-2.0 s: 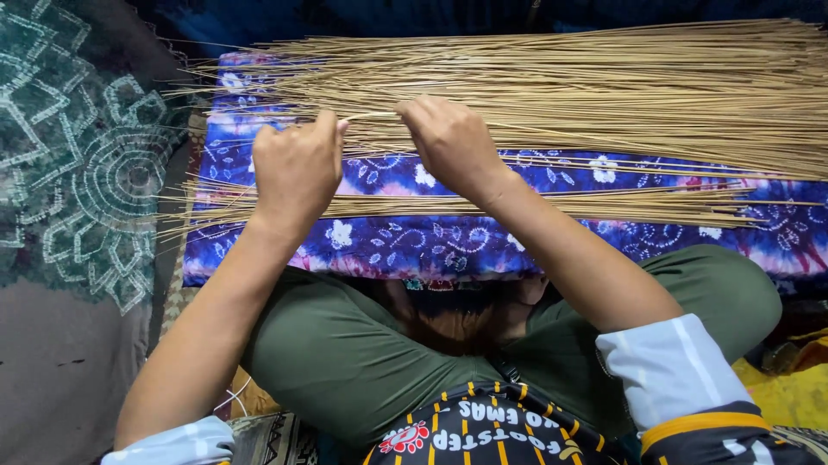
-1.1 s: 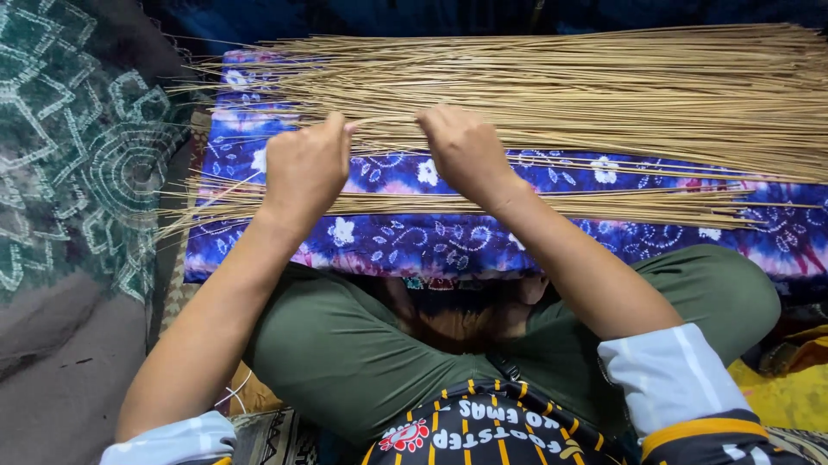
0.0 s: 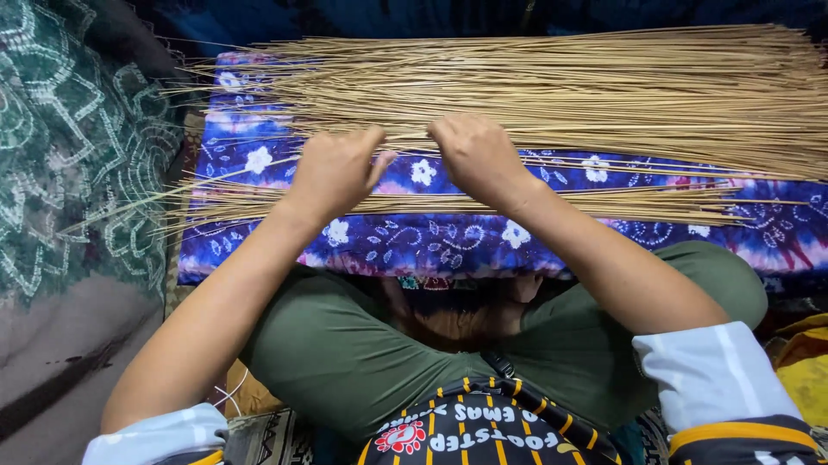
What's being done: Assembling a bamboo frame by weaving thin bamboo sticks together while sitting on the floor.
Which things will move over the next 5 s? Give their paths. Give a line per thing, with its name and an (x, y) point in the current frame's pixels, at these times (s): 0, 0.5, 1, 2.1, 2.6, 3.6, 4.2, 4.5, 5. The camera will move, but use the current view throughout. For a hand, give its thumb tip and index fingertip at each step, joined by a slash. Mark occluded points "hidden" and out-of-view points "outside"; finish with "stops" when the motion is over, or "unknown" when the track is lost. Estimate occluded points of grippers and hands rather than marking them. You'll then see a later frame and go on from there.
thin bamboo stick: (326, 151) (313, 157) (309, 163) (351, 149) (384, 146) (397, 198) hidden hidden hidden
small bundle of bamboo sticks: (446, 204) (446, 204) (446, 204) (446, 204) (446, 204) (446, 204) (473, 205) stops
left hand: (386, 156)/(381, 145) (402, 155)/(402, 150) (396, 146)/(393, 146) (482, 153)/(452, 146) (515, 117)/(493, 125) (409, 218)/(409, 184) (377, 220)/(389, 197) (375, 214)/(381, 200) (403, 183)/(391, 168)
right hand: (445, 142)/(438, 142) (472, 154)/(465, 151) (495, 143)/(495, 145) (558, 127)/(563, 129) (573, 118)/(585, 127) (590, 195)/(589, 167) (578, 220)/(572, 198) (580, 218)/(578, 196) (571, 179)/(578, 160)

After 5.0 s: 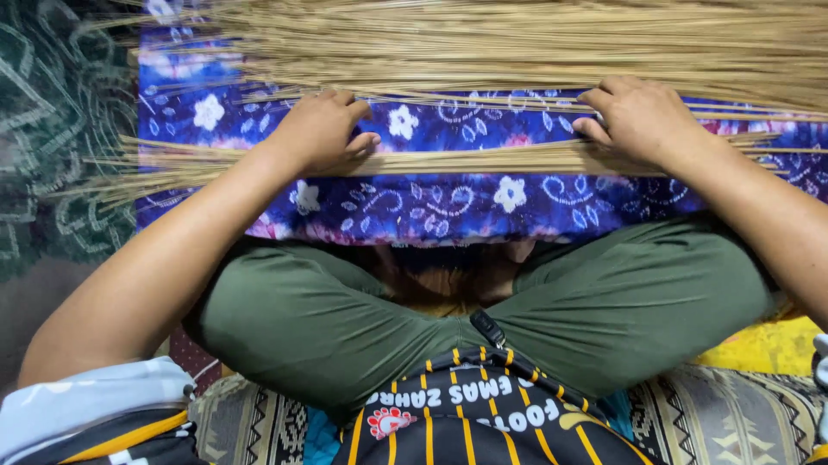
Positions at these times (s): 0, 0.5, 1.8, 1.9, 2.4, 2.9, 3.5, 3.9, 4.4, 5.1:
thin bamboo stick: hidden hidden hidden hidden (513, 15) outside outside outside (458, 106) (449, 107)
left hand: (377, 137)/(364, 118) (407, 90)/(400, 64) (369, 41)/(378, 23) (372, 33)/(378, 13) (374, 35)/(372, 20) (366, 22)/outside outside (221, 16)/(249, 1) (266, 100)/(276, 91) (248, 107)/(260, 115)
right hand: (577, 125)/(586, 101) (581, 77)/(591, 63) (578, 35)/(581, 37) (579, 35)/(582, 37) (591, 20)/(595, 14) outside outside outside (320, 102)/(307, 96) (296, 115)/(307, 111)

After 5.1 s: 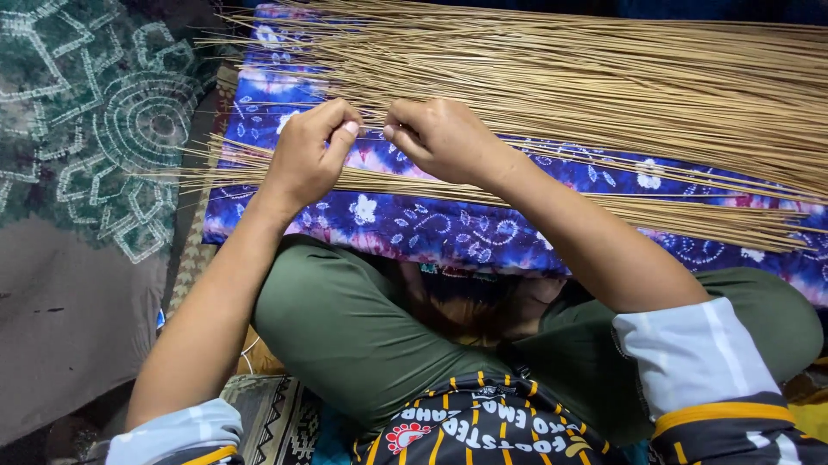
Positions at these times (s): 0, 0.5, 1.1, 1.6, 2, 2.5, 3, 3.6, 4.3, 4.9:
thin bamboo stick: (524, 147) (530, 148) (541, 151) (544, 157) (539, 153) (523, 152) (493, 143) (465, 136) (467, 143) (456, 135)
left hand: (354, 125)/(359, 132) (366, 140)/(371, 127) (378, 135)/(368, 138) (389, 143)/(380, 138) (385, 136)/(385, 129) (388, 138)/(389, 130) (392, 139)/(379, 138) (378, 138)/(367, 144) (414, 152)/(407, 150) (406, 142)/(386, 149)
right hand: (391, 137)/(399, 135) (399, 132)/(402, 143) (419, 135)/(427, 151) (412, 145)/(411, 137) (425, 140)/(425, 140) (422, 141)/(417, 140) (420, 144)/(408, 138) (446, 144)/(434, 138) (456, 157)/(447, 154) (484, 138)/(482, 139)

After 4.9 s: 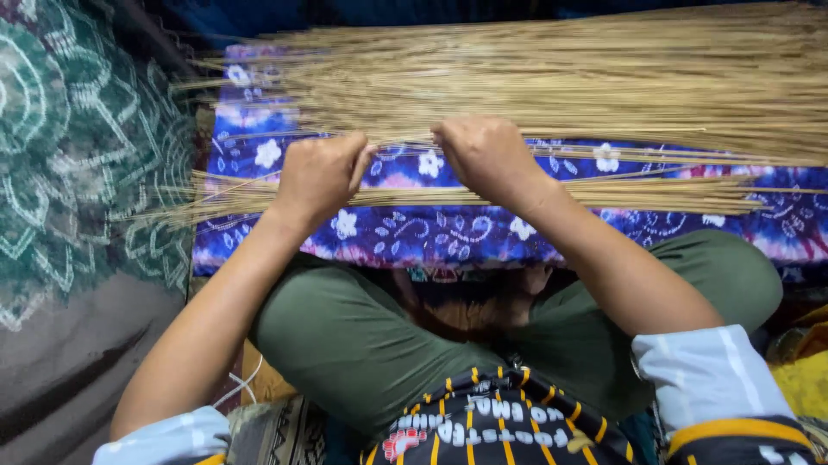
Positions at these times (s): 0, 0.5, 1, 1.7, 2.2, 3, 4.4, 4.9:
thin bamboo stick: (417, 141) (408, 151) (416, 153) (425, 136) (430, 139) (432, 145) (440, 135) (436, 139)
left hand: (371, 152)/(355, 162) (396, 170)/(384, 160) (401, 169)/(399, 161) (417, 151)/(414, 151) (423, 154)/(410, 154) (432, 154)/(424, 155) (395, 136)/(386, 136) (384, 145)/(355, 149)
right hand: (442, 140)/(441, 142) (453, 155)/(454, 156) (475, 157)/(474, 160) (495, 146)/(490, 144) (509, 140)/(509, 137) (567, 142)/(578, 140) (645, 124)/(676, 139) (672, 122)/(695, 147)

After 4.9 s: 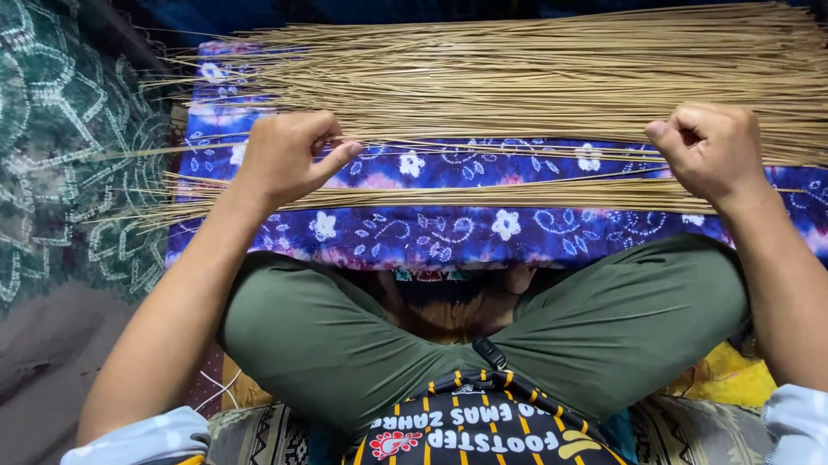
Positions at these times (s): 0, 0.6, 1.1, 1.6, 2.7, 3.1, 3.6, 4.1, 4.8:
thin bamboo stick: (414, 139) (449, 132) (469, 124) (480, 136) (475, 145) (469, 148) (464, 149) (475, 152) (468, 191)
left hand: (359, 146)/(330, 150) (311, 130)/(304, 134) (279, 127)/(289, 120) (265, 143)/(272, 140) (245, 148)/(258, 141) (240, 160)/(246, 154) (237, 160)/(250, 148) (254, 178)/(268, 165) (284, 198)/(293, 185)
right hand: (651, 122)/(675, 147) (669, 119)/(670, 110) (695, 122)/(694, 115) (715, 133)/(716, 126) (717, 140)/(716, 130) (709, 152)/(700, 140) (707, 151)/(701, 142) (699, 168)/(693, 147) (639, 184)/(631, 173)

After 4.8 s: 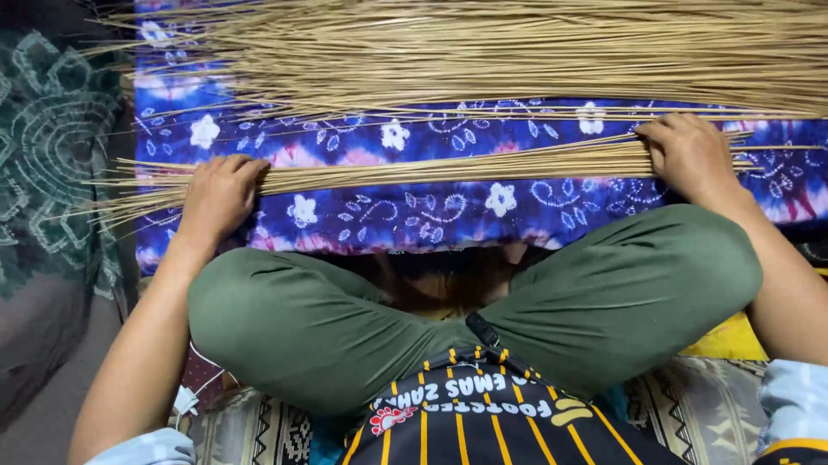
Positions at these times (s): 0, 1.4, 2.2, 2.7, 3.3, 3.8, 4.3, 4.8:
thin bamboo stick: hidden hidden hidden hidden (469, 25) outside outside (414, 115)
left hand: (257, 178)/(265, 161) (250, 194)/(260, 162) (355, 50)/(378, 37) (363, 48)/(365, 42) (370, 41)/(374, 38) outside (233, 17)/(235, 17) (382, 135)/(387, 127)
right hand: (646, 140)/(638, 128) (619, 174)/(627, 130) (568, 34)/(555, 32) (552, 43)/(553, 40) (549, 37)/(552, 33) outside outside (421, 140)/(405, 136)

